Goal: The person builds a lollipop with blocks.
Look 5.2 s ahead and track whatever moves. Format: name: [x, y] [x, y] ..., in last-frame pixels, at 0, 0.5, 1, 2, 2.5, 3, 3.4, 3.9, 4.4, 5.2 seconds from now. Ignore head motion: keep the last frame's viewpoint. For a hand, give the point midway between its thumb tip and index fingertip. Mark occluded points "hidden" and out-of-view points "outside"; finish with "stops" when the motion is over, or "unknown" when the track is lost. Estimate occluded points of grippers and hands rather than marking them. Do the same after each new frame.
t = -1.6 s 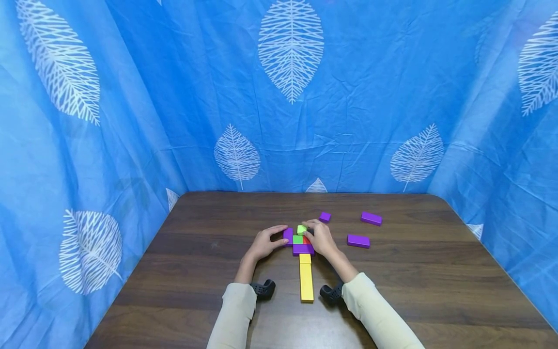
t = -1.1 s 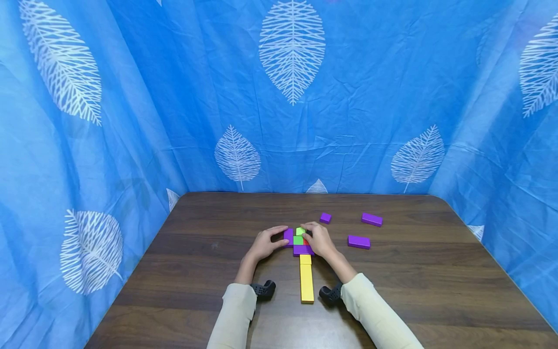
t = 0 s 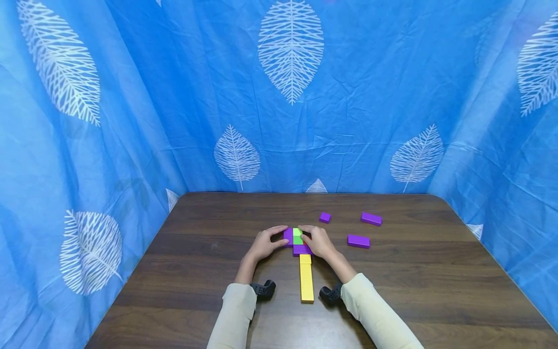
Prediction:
small purple cube: [325, 217] [325, 217] [325, 217] [316, 222] [312, 228] [312, 231] stops

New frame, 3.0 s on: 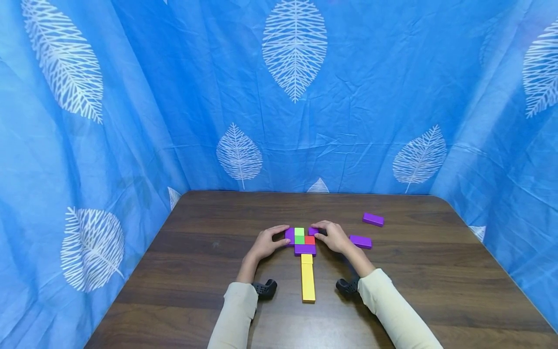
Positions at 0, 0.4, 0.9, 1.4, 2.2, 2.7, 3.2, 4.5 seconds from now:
purple rectangular block: [361, 242] [361, 242] [361, 242] [361, 242] [361, 242] [360, 241] [353, 242] [326, 237]
right hand: [315, 230] [313, 231] [310, 232] [311, 231] [349, 225] [364, 239] [357, 242] [332, 244]

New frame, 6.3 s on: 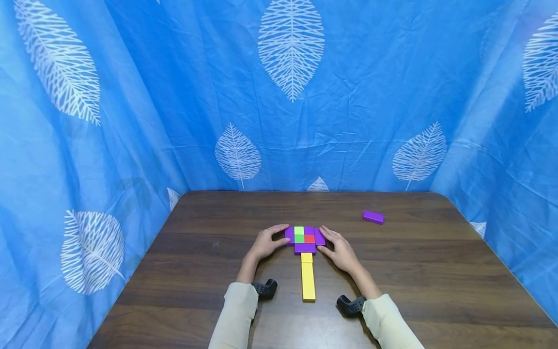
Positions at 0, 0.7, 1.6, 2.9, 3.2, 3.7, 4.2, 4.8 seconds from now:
purple rectangular block: [373, 217] [373, 217] [373, 217] [373, 217] [373, 217] [373, 217] [372, 218] [356, 221]
right hand: [321, 238] [321, 237] [320, 237] [351, 214] [369, 204] [380, 213] [380, 219] [363, 220]

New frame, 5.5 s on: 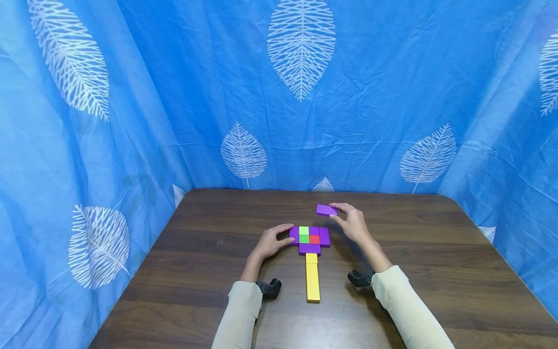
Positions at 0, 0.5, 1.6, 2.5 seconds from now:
purple rectangular block: [327, 210] [315, 219] [310, 223] [309, 223]
right hand: [333, 211] [320, 218] [316, 223] [315, 222]

